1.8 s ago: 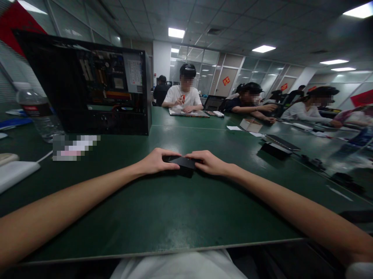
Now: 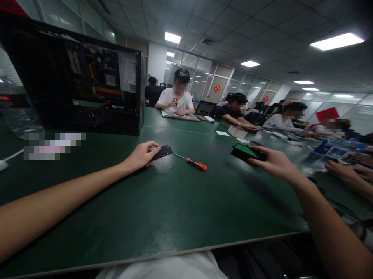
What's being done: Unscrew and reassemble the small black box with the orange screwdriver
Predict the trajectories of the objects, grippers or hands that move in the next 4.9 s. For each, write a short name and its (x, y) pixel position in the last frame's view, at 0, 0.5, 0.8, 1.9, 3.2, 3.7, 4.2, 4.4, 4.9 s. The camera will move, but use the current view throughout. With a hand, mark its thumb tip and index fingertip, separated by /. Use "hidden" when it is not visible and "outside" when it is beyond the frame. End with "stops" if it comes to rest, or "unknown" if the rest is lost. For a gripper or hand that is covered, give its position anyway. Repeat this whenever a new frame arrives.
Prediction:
small black box with circuit board: (246, 153) (280, 172) (281, 175) stops
flat black box lid: (163, 151) (169, 154) (185, 173) (255, 147) (281, 169) (281, 167) (279, 168) (279, 169) (282, 170)
left hand: (162, 149)/(161, 152) (169, 153)/(165, 155) (185, 172)/(179, 173) (180, 163)/(179, 161) (178, 165)/(180, 166) (178, 166)/(179, 167) stops
right hand: (249, 160)/(248, 150) (272, 168)/(281, 165) (207, 155)/(194, 153) (258, 152)/(255, 148) (282, 169)/(281, 169) (278, 165)/(276, 163) unknown

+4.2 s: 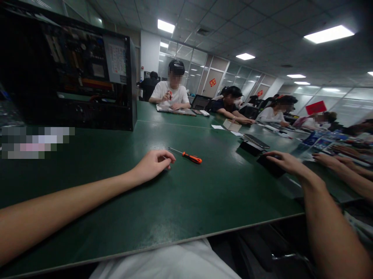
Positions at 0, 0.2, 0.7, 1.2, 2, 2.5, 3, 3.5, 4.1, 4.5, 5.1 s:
orange and black screwdriver: (190, 157) (190, 157) (190, 157) (190, 157) (190, 157) (190, 157) (189, 156) (185, 151) (190, 127) (188, 129) (188, 129)
small black box with circuit board: (250, 148) (250, 148) (250, 148) (250, 148) (243, 141) (170, 162) (171, 164) stops
flat black box lid: (251, 144) (251, 144) (251, 144) (251, 144) (243, 137) (169, 157) stops
left hand: (173, 161)/(175, 162) (173, 161)/(175, 162) (173, 161)/(174, 163) (173, 161)/(175, 163) (173, 158)/(174, 159) (166, 147)/(167, 144) (171, 153)/(171, 151) (174, 162)/(174, 154) (175, 164)/(175, 156) stops

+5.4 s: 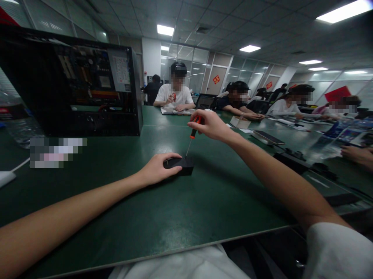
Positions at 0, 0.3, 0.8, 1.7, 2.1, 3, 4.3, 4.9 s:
orange and black screwdriver: (194, 133) (193, 133) (193, 132) (194, 135) (192, 136) (187, 141) (212, 152) (212, 154)
right hand: (187, 125)/(191, 124) (187, 125)/(192, 124) (187, 124)/(192, 124) (195, 136)/(187, 127) (193, 138)/(184, 127) (183, 140)/(181, 134) (216, 155)/(210, 151) (215, 158)/(208, 153)

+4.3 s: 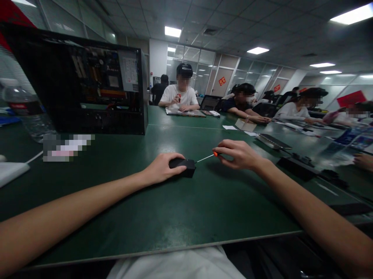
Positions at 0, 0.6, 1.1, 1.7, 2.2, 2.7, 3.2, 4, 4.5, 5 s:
orange and black screwdriver: (216, 153) (215, 155) (203, 163) (203, 159) (202, 154) (192, 156) (195, 155) (195, 163) (195, 169) (195, 169)
small black box with circuit board: (184, 168) (184, 168) (184, 167) (180, 167) (181, 168) (181, 168) (179, 168) (176, 169) (219, 160) (266, 151)
flat black box lid: (183, 163) (183, 163) (184, 162) (180, 161) (181, 161) (182, 163) (169, 149) (170, 146) (176, 150) (182, 158)
left hand: (186, 168)/(185, 160) (186, 169)/(186, 160) (185, 168)/(185, 157) (177, 167)/(176, 157) (178, 168)/(177, 158) (178, 169)/(177, 159) (166, 145)/(165, 156) (166, 150)/(167, 154) (175, 161)/(176, 157) (176, 165)/(177, 163)
right hand: (220, 157)/(213, 152) (218, 159)/(211, 154) (206, 167)/(198, 162) (206, 164)/(199, 159) (205, 156)/(199, 154) (195, 160)/(189, 157) (195, 160)/(191, 155) (179, 177)/(173, 161) unknown

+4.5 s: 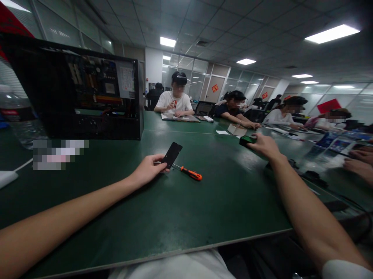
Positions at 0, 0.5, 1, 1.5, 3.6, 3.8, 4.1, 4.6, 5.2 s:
orange and black screwdriver: (190, 173) (190, 173) (175, 190) (176, 193) (185, 187) (186, 177) (180, 160) (185, 158) (198, 150)
small black box with circuit board: (282, 170) (282, 170) (282, 170) hidden (278, 168) (246, 172) (189, 180) (182, 180) (186, 178)
flat black box lid: (283, 166) (283, 166) (283, 166) hidden (278, 163) (245, 168) (189, 175) (184, 174) (185, 173)
small black box with circuit board: (198, 166) (249, 153) stops
flat black box lid: (171, 154) (178, 162) (208, 144) (254, 147) stops
left hand: (171, 165)/(172, 162) (172, 169)/(173, 168) (176, 178)/(180, 173) (178, 182)/(181, 183) (174, 183)/(182, 183) (174, 176)/(183, 174) (169, 164)/(177, 159) (178, 168)/(182, 157) (189, 179)/(188, 172)

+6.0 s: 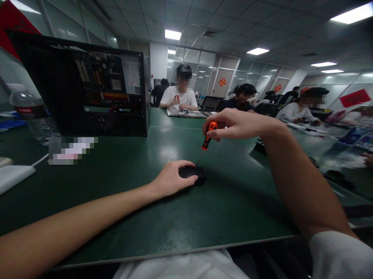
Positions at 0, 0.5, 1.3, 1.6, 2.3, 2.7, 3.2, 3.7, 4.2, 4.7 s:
orange and black screwdriver: (207, 141) (208, 141) (200, 149) (199, 149) (198, 149) (199, 149) (201, 151) (221, 163) (230, 164) (229, 164)
right hand: (207, 138)/(207, 138) (209, 144)/(206, 141) (197, 147)/(198, 146) (197, 148)/(196, 146) (197, 147)/(194, 145) (197, 147)/(195, 144) (207, 151)/(200, 150) (228, 166)/(218, 165) (233, 169)/(228, 167) (232, 168)/(227, 167)

